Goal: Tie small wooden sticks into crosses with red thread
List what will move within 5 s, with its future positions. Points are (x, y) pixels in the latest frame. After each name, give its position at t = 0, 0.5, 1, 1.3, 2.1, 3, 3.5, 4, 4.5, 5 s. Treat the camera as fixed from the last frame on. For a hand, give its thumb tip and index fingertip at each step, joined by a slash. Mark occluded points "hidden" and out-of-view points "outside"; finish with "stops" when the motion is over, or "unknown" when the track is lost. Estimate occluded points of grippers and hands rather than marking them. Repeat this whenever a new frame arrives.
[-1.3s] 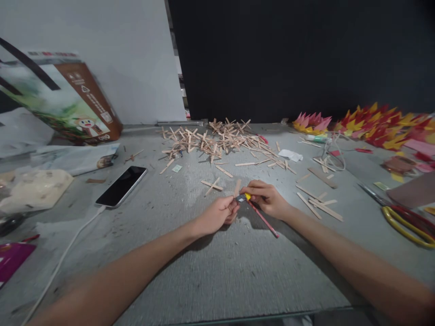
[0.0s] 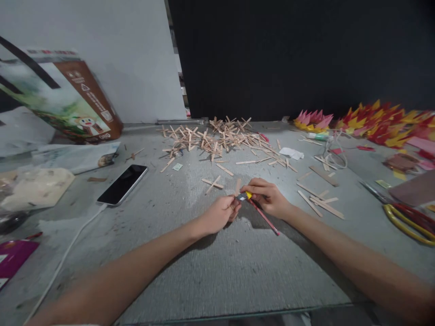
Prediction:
left hand: (245, 202)/(233, 211) (242, 199)/(232, 210) (239, 196)/(237, 197) (240, 195)/(234, 199) (241, 197)/(239, 206) (242, 196)/(240, 207) (240, 198)/(236, 209) stops

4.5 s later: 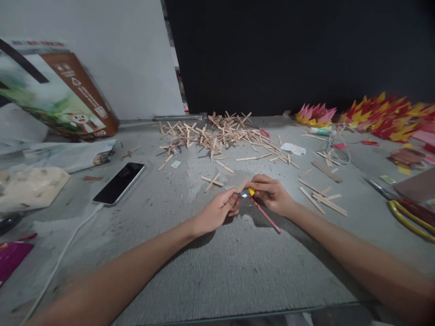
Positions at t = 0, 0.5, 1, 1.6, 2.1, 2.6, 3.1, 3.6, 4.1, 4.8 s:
yellow utility knife: (252, 192) (252, 192) (253, 190) (252, 192) (252, 192) (252, 196) (259, 177) (270, 176) (273, 175) (273, 175)
flat wooden stick: (241, 187) (240, 187) (240, 186) (242, 185) (239, 187) (237, 183) (236, 182) (254, 199) (259, 209) (248, 200)
wooden stick cross: (212, 181) (212, 181) (212, 181) (212, 181) (212, 181) (212, 181) (212, 181) (212, 181) (212, 182) (236, 169)
left hand: (240, 194)/(235, 206) (240, 195)/(236, 206) (241, 195)/(237, 206) (240, 196)/(238, 206) (243, 196)/(236, 208) (241, 193)/(237, 205) (237, 191)/(234, 195) (247, 206)/(243, 213) (251, 215)/(249, 222) (243, 205)/(246, 207)
right hand: (253, 191)/(241, 190) (253, 191)/(241, 189) (253, 190)/(241, 189) (252, 190)/(242, 189) (253, 190)/(241, 189) (255, 198)/(241, 193) (260, 177)/(252, 173) (255, 175)/(250, 170) (222, 182)/(223, 184) (244, 175)/(244, 175)

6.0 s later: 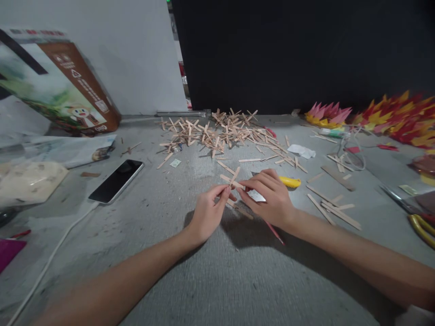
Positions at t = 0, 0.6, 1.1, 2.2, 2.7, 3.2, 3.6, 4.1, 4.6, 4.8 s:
flat wooden stick: (240, 209) (240, 209) (240, 209) (240, 209) (234, 208) (236, 195) (234, 185) (237, 187) stops
wooden stick cross: (232, 182) (232, 181) (230, 182) (217, 177) (219, 177) (220, 183) (227, 199) stops
left hand: (230, 188)/(234, 195) (229, 190)/(233, 187) (225, 185)/(227, 181) (218, 172)/(215, 176) (219, 175)/(216, 178) (218, 174)/(218, 175) (229, 187)/(224, 188) stops
right hand: (241, 190)/(238, 188) (242, 190)/(241, 191) (240, 190)/(238, 191) (236, 202)/(242, 201) (238, 212)/(240, 207) (242, 196)/(246, 195) (241, 181)/(240, 183) (243, 182)/(242, 186) (242, 184)/(240, 188) (239, 186)/(238, 189)

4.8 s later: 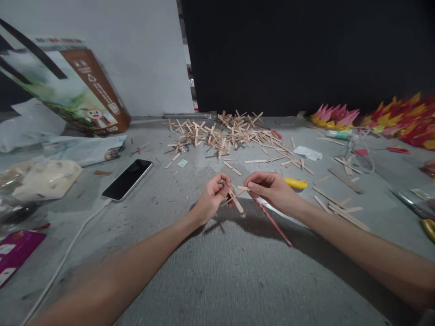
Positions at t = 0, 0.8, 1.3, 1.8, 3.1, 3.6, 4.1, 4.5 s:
flat wooden stick: (246, 188) (242, 185) (243, 185) (241, 185) (247, 177) stops
wooden stick cross: (234, 198) (230, 195) (230, 194) (229, 194) (233, 180) (236, 179) stops
left hand: (235, 185)/(229, 188) (234, 186)/(229, 187) (233, 189)/(230, 187) (232, 183)/(229, 186) (229, 178)/(221, 181) (233, 181)/(221, 184) stops
right hand: (247, 185)/(245, 189) (245, 184)/(243, 187) (245, 183)/(243, 189) (244, 185)/(243, 188) (250, 177)/(249, 178) (253, 176)/(251, 174) (252, 177)/(250, 173) (252, 176)/(247, 177)

